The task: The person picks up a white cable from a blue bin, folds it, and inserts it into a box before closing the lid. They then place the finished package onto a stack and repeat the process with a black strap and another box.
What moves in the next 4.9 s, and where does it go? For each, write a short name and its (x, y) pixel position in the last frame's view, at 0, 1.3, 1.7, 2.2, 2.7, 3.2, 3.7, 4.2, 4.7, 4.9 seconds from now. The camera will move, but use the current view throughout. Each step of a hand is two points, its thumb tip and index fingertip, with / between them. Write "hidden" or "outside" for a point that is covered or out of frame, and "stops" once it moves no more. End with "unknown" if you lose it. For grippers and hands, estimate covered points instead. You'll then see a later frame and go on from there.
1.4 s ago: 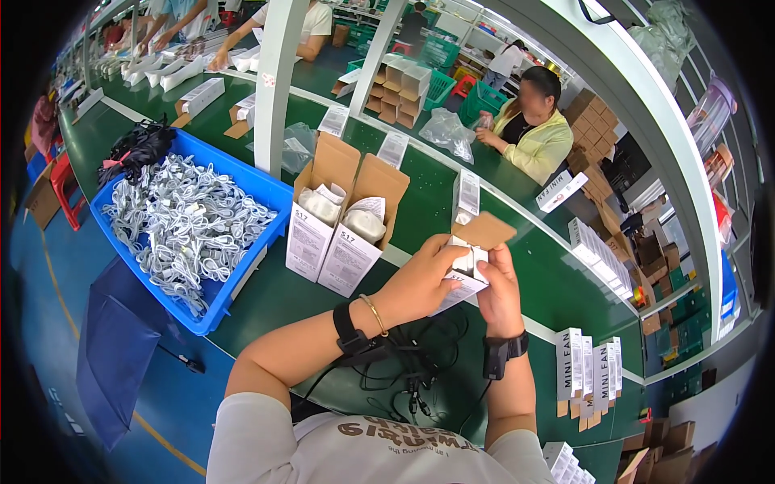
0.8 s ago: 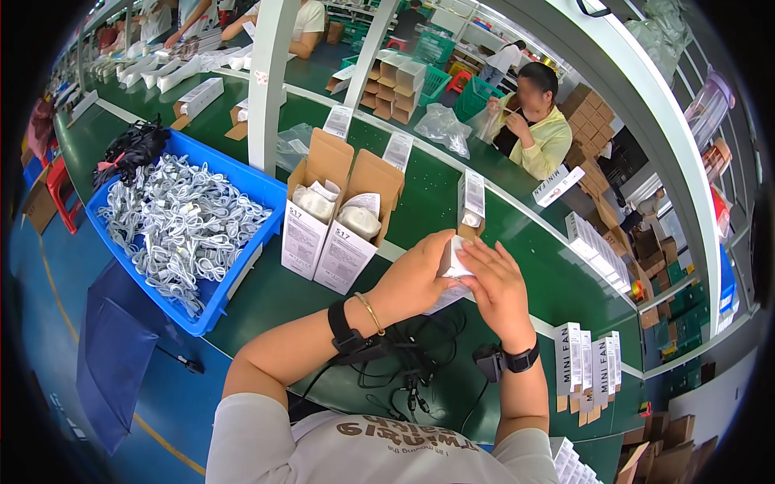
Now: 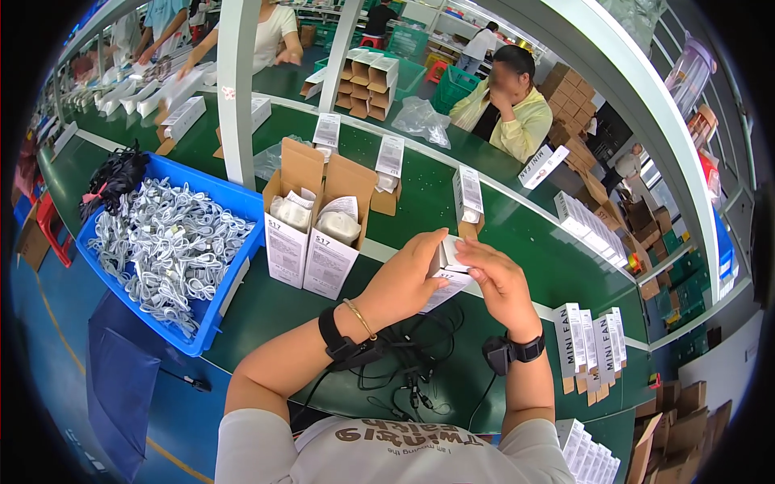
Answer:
white mini fan box: (447, 272) (646, 383) (636, 456) (611, 473) (616, 481) stops
black lanyard strap: (409, 351) (409, 351) (409, 351) (409, 351) (452, 324) (448, 331) (406, 382) (490, 362) (540, 290) (598, 360)
left hand: (443, 282)/(443, 230) (413, 402)/(446, 375) (404, 396)/(437, 369) (411, 373)/(428, 370) (451, 298)/(461, 295) (449, 297)/(455, 291) (423, 431)/(420, 427) (512, 327)/(500, 326) (551, 157)/(545, 163) (506, 274)/(515, 278)
right hand: (469, 271)/(458, 254) (619, 361)/(649, 335) (633, 453)/(653, 437) (621, 447)/(633, 438) (471, 349)/(477, 308) (420, 397)/(407, 379) (428, 372)/(421, 367) (435, 346)/(431, 332) (548, 350)/(513, 310) (642, 326)/(627, 279)

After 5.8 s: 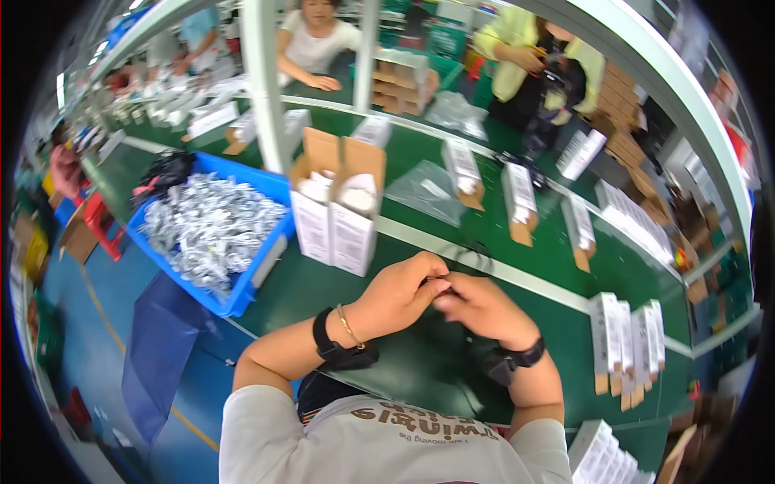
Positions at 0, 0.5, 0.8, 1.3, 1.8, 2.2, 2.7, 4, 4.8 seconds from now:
white mini fan box: (355, 221) (355, 221) (355, 221) (355, 221) (355, 221) (355, 221) (355, 221) (394, 252) (374, 229)
black lanyard strap: (443, 288) (548, 277) (552, 254) (461, 276) (449, 258) (440, 256) (454, 251) (406, 255) hidden
coiled white cable: hidden hidden (237, 226) (455, 270) (457, 242) (453, 254) (469, 246) (399, 243) hidden
left hand: (445, 286)/(441, 279) (277, 219)/(281, 216) (231, 229)/(233, 228) (428, 269)/(435, 257) (440, 241)/(448, 229) (435, 255)/(439, 248) (435, 255)/(442, 244) (403, 281)/(392, 215) (396, 270)/(370, 204)
right hand: (449, 303)/(443, 278) (585, 254)/(567, 251) (562, 248)/(547, 231) (461, 257)/(458, 247) (438, 274)/(434, 267) (443, 283)/(443, 272) (466, 260)/(447, 245) (415, 258)/(416, 240) (417, 236)/(418, 203)

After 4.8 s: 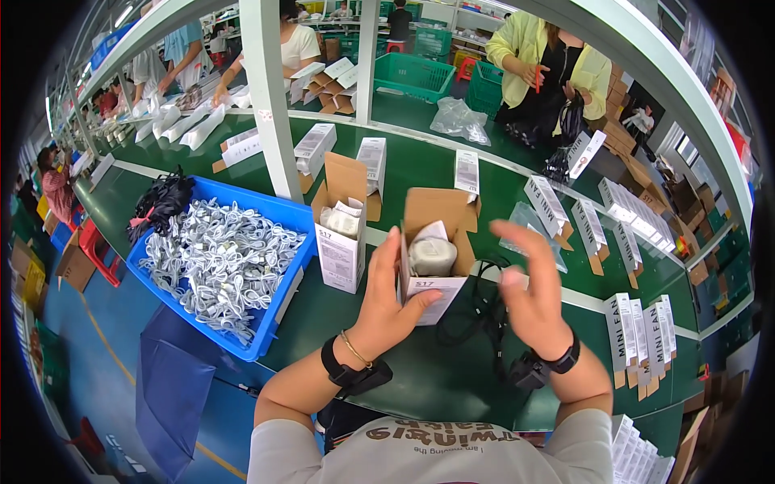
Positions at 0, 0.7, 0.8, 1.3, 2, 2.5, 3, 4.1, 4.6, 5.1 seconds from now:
white mini fan box: (432, 273) (442, 291) (437, 294) (439, 279) (590, 374) (665, 449) (624, 483) stops
white mini fan box: (547, 208) (547, 208) (547, 208) (547, 208) (547, 208) (547, 208) (547, 208) (580, 223) (597, 235) (628, 254)
white mini fan box: (590, 231) (590, 231) (590, 231) (590, 231) (590, 231) (590, 231) (590, 231) (590, 231) (624, 213) (641, 227)
black lanyard strap: hidden hidden hidden (557, 312) (557, 312) (512, 318) (524, 321) (442, 328) (426, 330) (408, 338)
left hand: (441, 304)/(411, 239) (452, 309)/(430, 244) (451, 312)/(429, 245) (426, 304)/(416, 248) (451, 336)/(467, 321) (437, 335)/(438, 331) (493, 339)/(486, 329) (406, 322)/(404, 315) (398, 317)/(395, 311) (395, 321)/(407, 300)
right hand: (480, 278)/(476, 240) (464, 302)/(449, 279) (462, 300)/(446, 277) (433, 317)/(432, 282) (571, 390)/(613, 344) (658, 454)/(681, 436) (565, 349)/(572, 316) (598, 242)/(600, 244) (616, 255)/(618, 255) (659, 275)/(659, 275)

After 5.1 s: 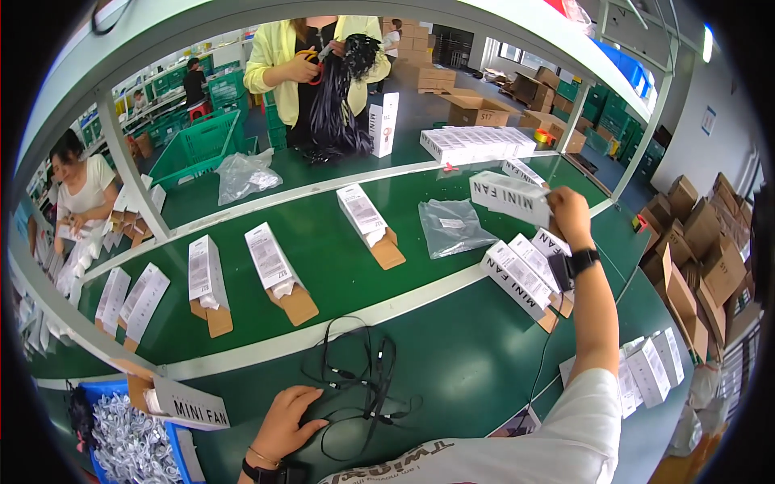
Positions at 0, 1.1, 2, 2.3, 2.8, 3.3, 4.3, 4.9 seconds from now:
white mini fan box: (510, 200) (503, 286) stops
white mini fan box: (515, 186) (523, 251) stops
white mini fan box: (364, 218) (364, 218) (378, 209) (377, 236) (428, 225) (479, 205) (555, 222) (505, 254)
white mini fan box: (274, 264) (274, 264) (354, 233) (361, 264) (418, 246) (466, 223) (538, 235) (514, 271)
black lanyard strap: (349, 430) (342, 430) (323, 442) (320, 445) (320, 442) (322, 441) (317, 447) (315, 444)
left hand: (327, 423)/(321, 399) (322, 448)/(322, 440) (303, 453)/(302, 446) (298, 451)/(299, 444) (297, 450)/(298, 443) (295, 446)/(296, 441) (303, 453)/(300, 447) (302, 451)/(307, 443)
right hand: (554, 199)/(553, 198) (325, 296)/(323, 281) (392, 236)/(393, 235) (412, 259)/(413, 256) (461, 247)/(460, 244) (521, 220)/(512, 216) (550, 268)/(551, 245) (350, 397)/(327, 374)

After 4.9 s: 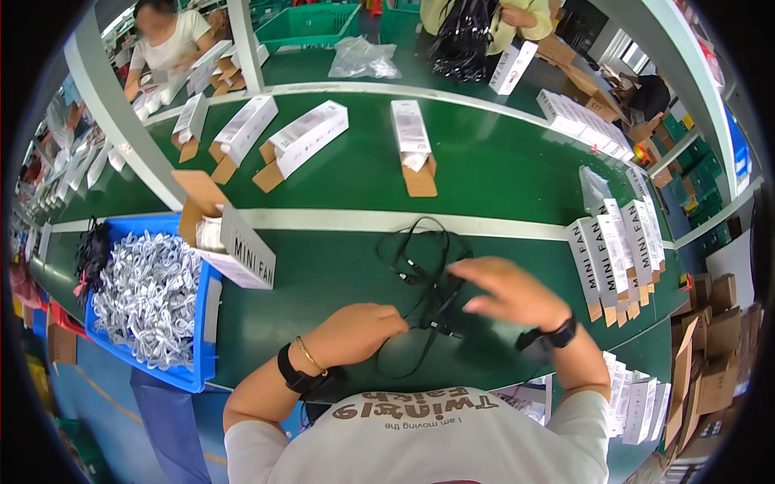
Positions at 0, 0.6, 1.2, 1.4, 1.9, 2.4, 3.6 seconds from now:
black lanyard strap: (412, 333) (494, 261) (393, 302) (369, 298) (428, 246) (384, 248) (281, 296)
coiled white cable: hidden hidden hidden hidden (185, 243) (143, 228) (285, 305)
left hand: (393, 338)/(404, 330) (463, 289)/(482, 286) (376, 311)/(376, 296) (342, 314)/(337, 301) (189, 241)/(191, 235) (152, 239)/(154, 223) (278, 319)/(270, 311)
right hand: (476, 294)/(465, 265) (538, 239)/(494, 247) (407, 298)/(399, 261) (376, 324)/(369, 318) (459, 220)/(424, 231) (381, 249)/(367, 241) (271, 275)/(261, 266)

